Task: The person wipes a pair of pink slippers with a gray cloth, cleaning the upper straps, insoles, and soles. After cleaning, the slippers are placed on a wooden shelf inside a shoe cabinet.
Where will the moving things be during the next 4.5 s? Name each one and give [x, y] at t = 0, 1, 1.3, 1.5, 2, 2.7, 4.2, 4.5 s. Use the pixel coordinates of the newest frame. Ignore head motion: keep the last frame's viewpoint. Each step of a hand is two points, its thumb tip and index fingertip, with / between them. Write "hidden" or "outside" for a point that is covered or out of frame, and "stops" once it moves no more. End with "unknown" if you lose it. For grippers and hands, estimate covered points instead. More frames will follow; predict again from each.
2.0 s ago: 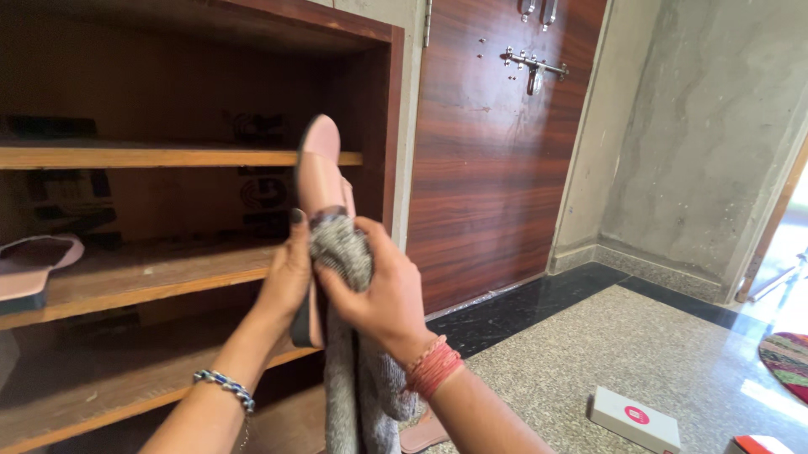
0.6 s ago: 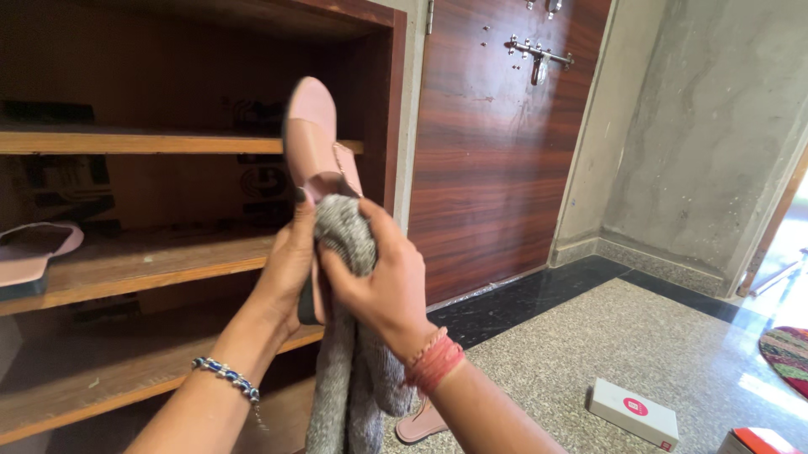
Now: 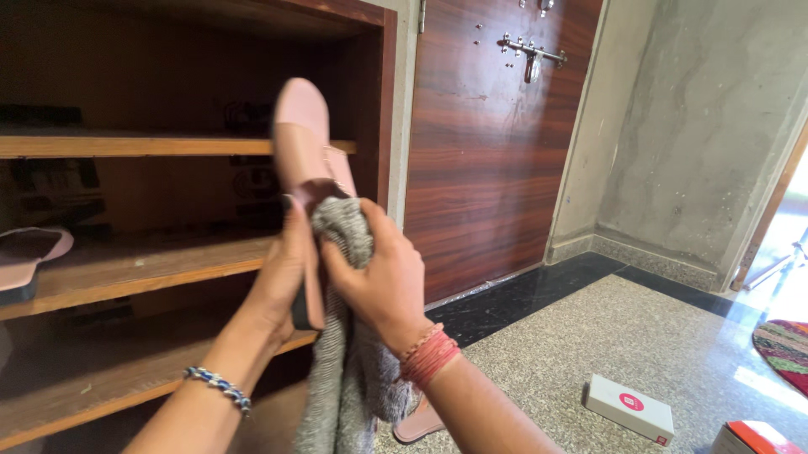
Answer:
pink slide slipper with black sole: [311, 189] [242, 199] [247, 213] [263, 207] [277, 208] [398, 245] [379, 110] [334, 82]
gray cloth: [350, 322] [310, 356] [330, 314] [330, 323] [324, 328] [388, 360] [337, 239] [318, 255]
left hand: [289, 202]/[331, 204] [213, 197]/[274, 192] [230, 204]/[279, 212] [278, 218]/[298, 223] [302, 245]/[326, 243] [392, 301]/[401, 287] [361, 188]/[335, 134] [325, 154]/[305, 133]
right hand: [327, 241]/[356, 198] [264, 312]/[283, 238] [293, 221]/[345, 180] [289, 222]/[355, 186] [356, 189]/[356, 204] [387, 256]/[344, 275] [393, 147]/[358, 143] [352, 131]/[337, 119]

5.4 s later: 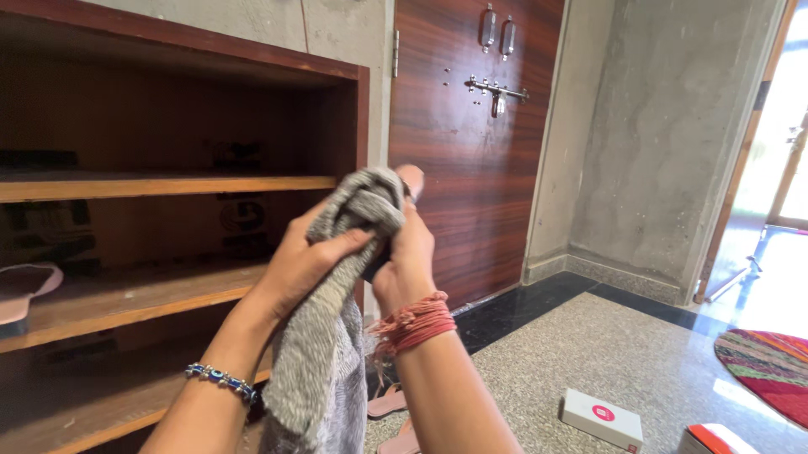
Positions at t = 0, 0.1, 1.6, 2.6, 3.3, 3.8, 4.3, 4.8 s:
pink slide slipper with black sole: [408, 192] [349, 169] [407, 174] [331, 146] [336, 152] [330, 144] [351, 159] [391, 220]
gray cloth: [331, 303] [320, 300] [326, 308] [308, 304] [308, 306] [312, 307] [328, 305] [292, 276]
left hand: [362, 228]/[365, 206] [329, 211]/[323, 203] [354, 226]/[365, 228] [320, 185]/[328, 189] [319, 198]/[329, 202] [323, 195]/[331, 203] [336, 209]/[336, 214] [307, 190]/[329, 188]
right hand: [398, 192]/[379, 189] [353, 191]/[340, 187] [404, 190]/[400, 175] [341, 181]/[344, 165] [349, 189]/[339, 178] [343, 186]/[338, 174] [362, 199]/[348, 193] [413, 212]/[389, 208]

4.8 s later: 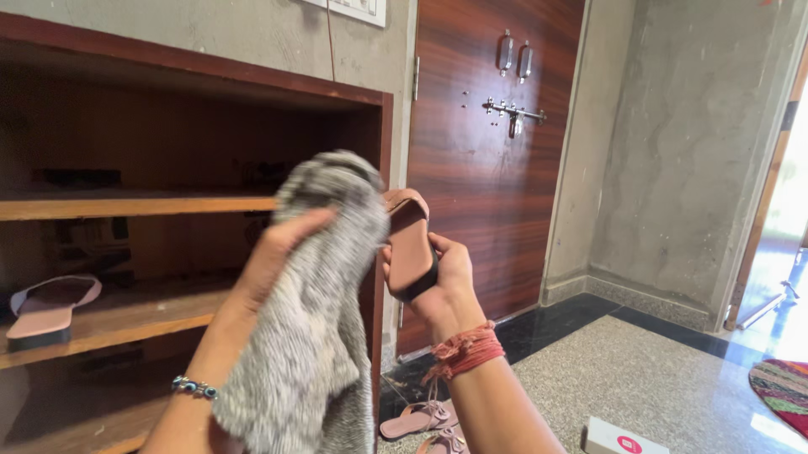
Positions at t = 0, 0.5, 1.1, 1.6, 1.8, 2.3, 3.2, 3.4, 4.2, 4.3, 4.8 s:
pink slide slipper with black sole: [409, 242] [355, 217] [273, 204] [298, 250] [272, 220] [307, 239] [274, 279] [269, 290] [254, 299] [253, 304] [250, 305]
gray cloth: [316, 296] [276, 286] [293, 313] [250, 306] [308, 320] [200, 320] [199, 326] [244, 356] [232, 407] [228, 400] [171, 393]
left hand: [331, 215]/[352, 212] [302, 218]/[271, 191] [322, 250]/[307, 195] [263, 234]/[217, 193] [349, 252]/[324, 197] [197, 233]/[166, 229] [207, 296]/[218, 302] [265, 344]/[267, 338] [205, 415]/[208, 410] [192, 406]/[195, 403] [112, 410]/[122, 400]
right hand: [431, 235]/[407, 230] [362, 267]/[366, 231] [340, 296]/[330, 270] [324, 314]/[314, 290] [351, 309]/[350, 288] [366, 309]/[352, 282] [302, 278]/[293, 277] [295, 286]/[277, 291] [274, 306]/[253, 305] [273, 309]/[252, 309] [267, 308]/[249, 310]

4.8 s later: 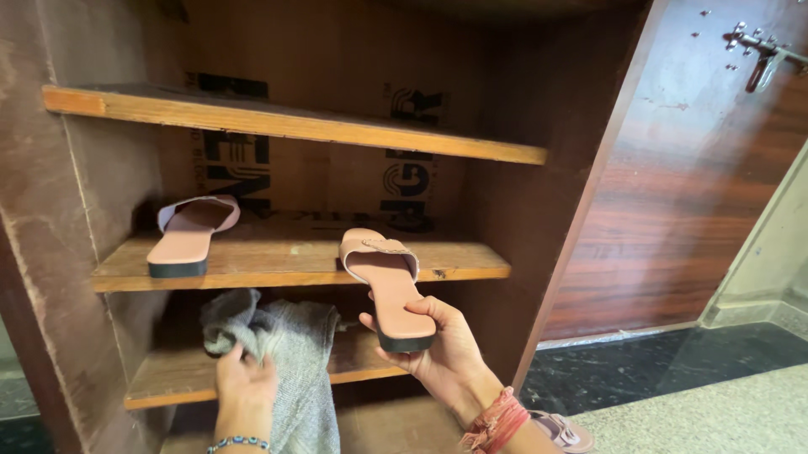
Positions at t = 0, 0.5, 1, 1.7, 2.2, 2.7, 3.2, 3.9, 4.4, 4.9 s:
pink slide slipper with black sole: [389, 286] [354, 250] [291, 224] [277, 232] stops
left hand: [235, 340]/[244, 332] [248, 279]/[220, 291] [303, 255]/[266, 226] [280, 268]/[244, 242] [244, 274]/[227, 250] [223, 276]/[189, 247] [207, 276]/[186, 249] [210, 275]/[189, 254] [215, 314]/[189, 259] [225, 324]/[193, 262]
right hand: [412, 299]/[385, 290] [374, 259]/[350, 256] [298, 216]/[284, 222] [273, 246]/[294, 246] [269, 266]/[301, 235] [247, 272]/[302, 252] [251, 268]/[303, 257] [253, 272]/[306, 249] [303, 306]/[291, 257] [286, 322]/[284, 277]

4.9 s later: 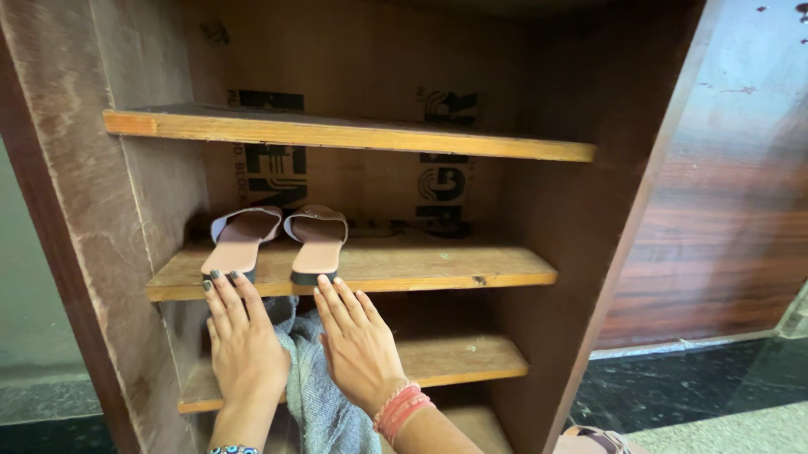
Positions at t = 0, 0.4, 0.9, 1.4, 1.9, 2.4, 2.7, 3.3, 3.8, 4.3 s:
left hand: [264, 335]/[234, 274] [280, 333]/[238, 285] [322, 402]/[292, 355] outside/[452, 408] outside outside outside outside outside outside
right hand: [323, 334]/[320, 289] [334, 357]/[340, 301] [404, 446]/[418, 390] outside/[517, 449] outside outside outside outside outside outside

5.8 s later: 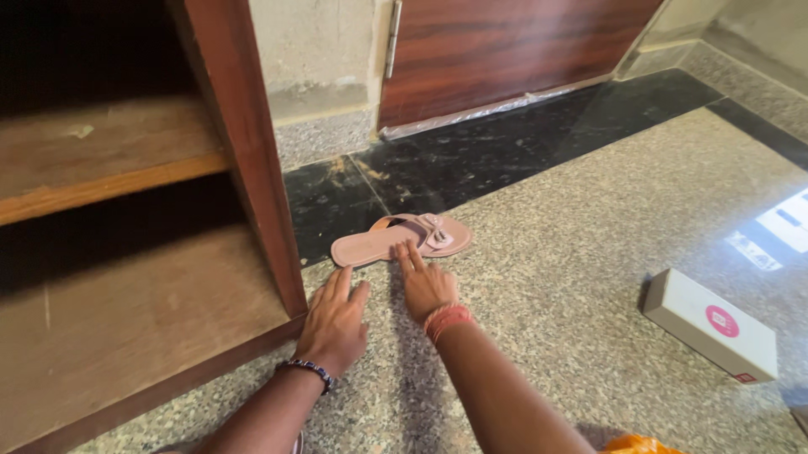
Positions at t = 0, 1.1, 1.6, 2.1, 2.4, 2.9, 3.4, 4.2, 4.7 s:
pink flip-flop with bow: [401, 240] outside outside outside outside hidden hidden hidden hidden
left hand: [360, 322]/[366, 280] [319, 428]/[333, 359] outside outside outside outside outside unknown
right hand: [415, 282]/[403, 244] [371, 438]/[365, 419] outside outside outside outside outside outside outside

